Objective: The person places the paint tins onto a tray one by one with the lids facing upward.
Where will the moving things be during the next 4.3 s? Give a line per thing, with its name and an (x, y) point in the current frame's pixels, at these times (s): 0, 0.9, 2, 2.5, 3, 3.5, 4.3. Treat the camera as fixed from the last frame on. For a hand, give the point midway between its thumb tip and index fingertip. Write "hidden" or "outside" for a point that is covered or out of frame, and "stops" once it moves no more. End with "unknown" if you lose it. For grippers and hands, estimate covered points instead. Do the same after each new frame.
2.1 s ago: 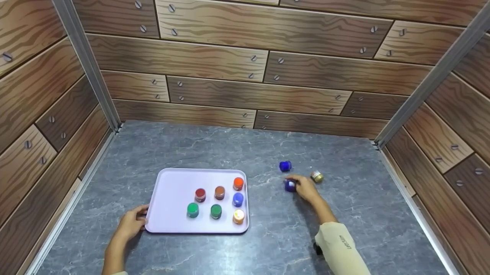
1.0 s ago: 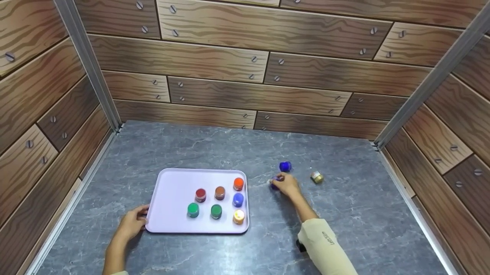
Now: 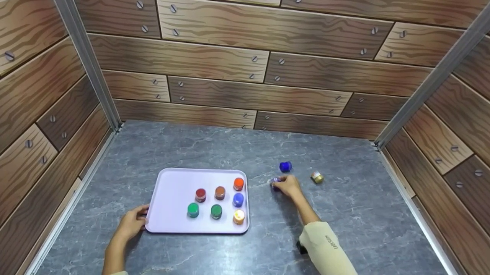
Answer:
purple paint tin: (276, 183) (267, 179) (235, 181) (216, 185) (193, 193) (177, 201) (171, 208)
right hand: (282, 183) (272, 180) (242, 182) (223, 186) (201, 193) (186, 201) (181, 209)

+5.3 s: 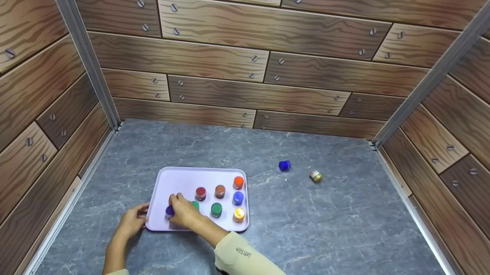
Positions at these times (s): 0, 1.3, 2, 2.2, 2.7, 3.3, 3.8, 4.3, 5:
right hand: (181, 214) (245, 181) (300, 183) (313, 183) (324, 181) (321, 181) (320, 182) (315, 179) (314, 177)

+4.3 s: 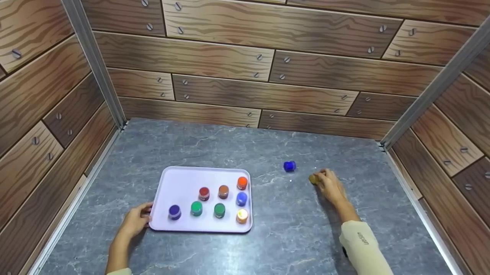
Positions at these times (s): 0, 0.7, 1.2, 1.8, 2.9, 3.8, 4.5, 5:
yellow paint tin: (315, 179) (314, 174) (315, 178) (315, 179) (299, 183) (274, 185) (249, 186) (233, 187)
right hand: (320, 180) (320, 179) (320, 180) (320, 181) (304, 184) (279, 187) (256, 187) (240, 189)

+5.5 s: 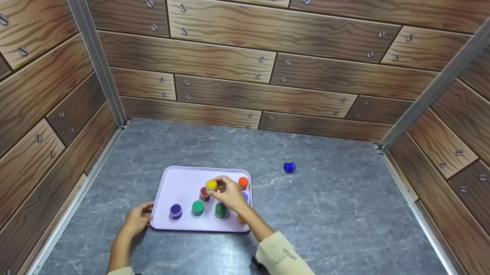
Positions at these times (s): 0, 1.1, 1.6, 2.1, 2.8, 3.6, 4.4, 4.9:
yellow paint tin: (211, 187) (186, 193) (185, 197) stops
right hand: (219, 189) (195, 195) (193, 198) (197, 190) (252, 166) (297, 168) stops

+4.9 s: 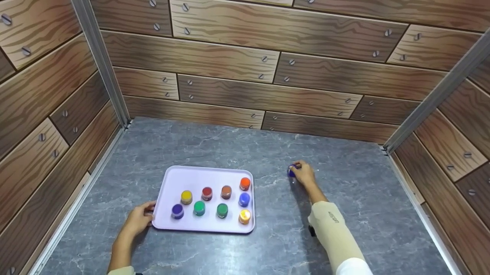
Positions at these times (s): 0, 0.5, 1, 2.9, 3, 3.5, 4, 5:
dark blue paint tin: (292, 171) (294, 174) hidden (265, 169) (262, 169) (244, 169) (230, 172) (225, 177)

